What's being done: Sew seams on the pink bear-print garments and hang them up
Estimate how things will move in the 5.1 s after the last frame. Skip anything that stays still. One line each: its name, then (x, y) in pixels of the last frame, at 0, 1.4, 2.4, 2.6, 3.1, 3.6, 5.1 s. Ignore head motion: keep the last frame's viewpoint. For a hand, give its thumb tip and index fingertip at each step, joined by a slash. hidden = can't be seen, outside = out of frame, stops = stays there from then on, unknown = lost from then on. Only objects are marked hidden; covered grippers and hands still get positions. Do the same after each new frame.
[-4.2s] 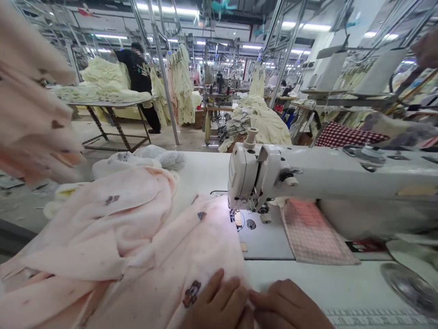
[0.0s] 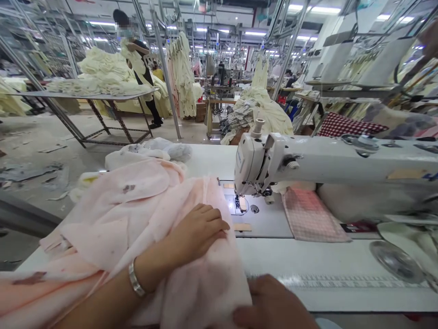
pink bear-print garment: (144, 242) (141, 236) (154, 211) (155, 208) (146, 209) (142, 224) (147, 208)
left hand: (225, 230)/(228, 231) (234, 245)/(237, 234) (235, 219)/(238, 224) (235, 210)/(236, 214) (231, 215)/(232, 197) (204, 249)/(209, 223) (235, 221)/(238, 215)
right hand: (239, 311)/(234, 313) (253, 276)/(248, 290) (252, 242)/(239, 245) (251, 231)/(240, 233) (228, 231)/(218, 222) (189, 201)/(184, 190) (248, 198)/(250, 197)

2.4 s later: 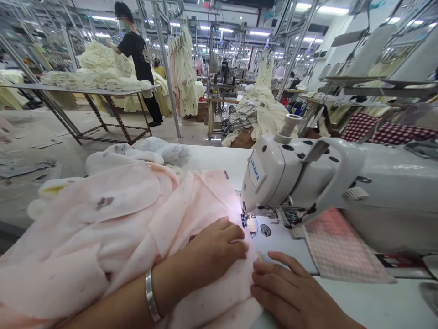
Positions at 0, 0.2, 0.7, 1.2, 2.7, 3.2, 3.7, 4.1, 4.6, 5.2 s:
pink bear-print garment: (133, 238) (133, 233) (127, 235) (129, 244) (125, 230) (126, 227) (126, 252) (131, 244) (131, 245) (131, 240)
left hand: (243, 249)/(246, 255) (243, 235)/(243, 238) (236, 239)/(238, 214) (201, 291)/(208, 252) (243, 252)/(246, 242) (241, 231)/(235, 231) outside/(264, 299) (244, 265)/(246, 240) (249, 268)/(249, 246) (248, 245)/(242, 221)
right hand: (270, 294)/(250, 293) (266, 272)/(250, 272) (235, 277)/(221, 261) (183, 221)/(177, 205) (257, 215)/(259, 213) unknown

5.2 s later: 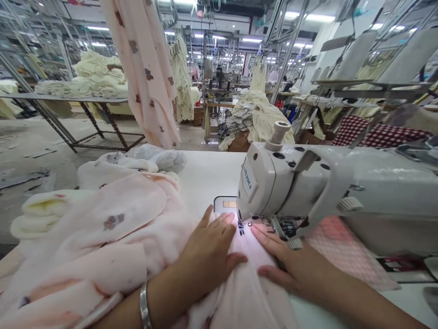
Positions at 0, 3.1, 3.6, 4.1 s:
pink bear-print garment: (127, 251) (22, 76) stops

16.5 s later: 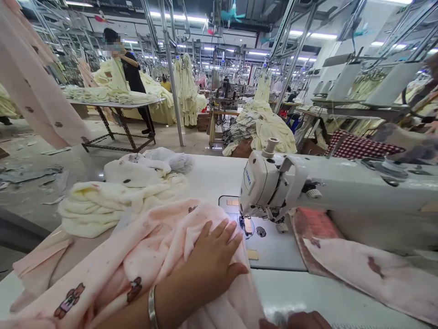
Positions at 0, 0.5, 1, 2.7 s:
pink bear-print garment: (151, 260) (162, 253) (168, 241) outside
left hand: (249, 266)/(244, 236) (253, 267)/(248, 237) (233, 254)/(232, 228) outside

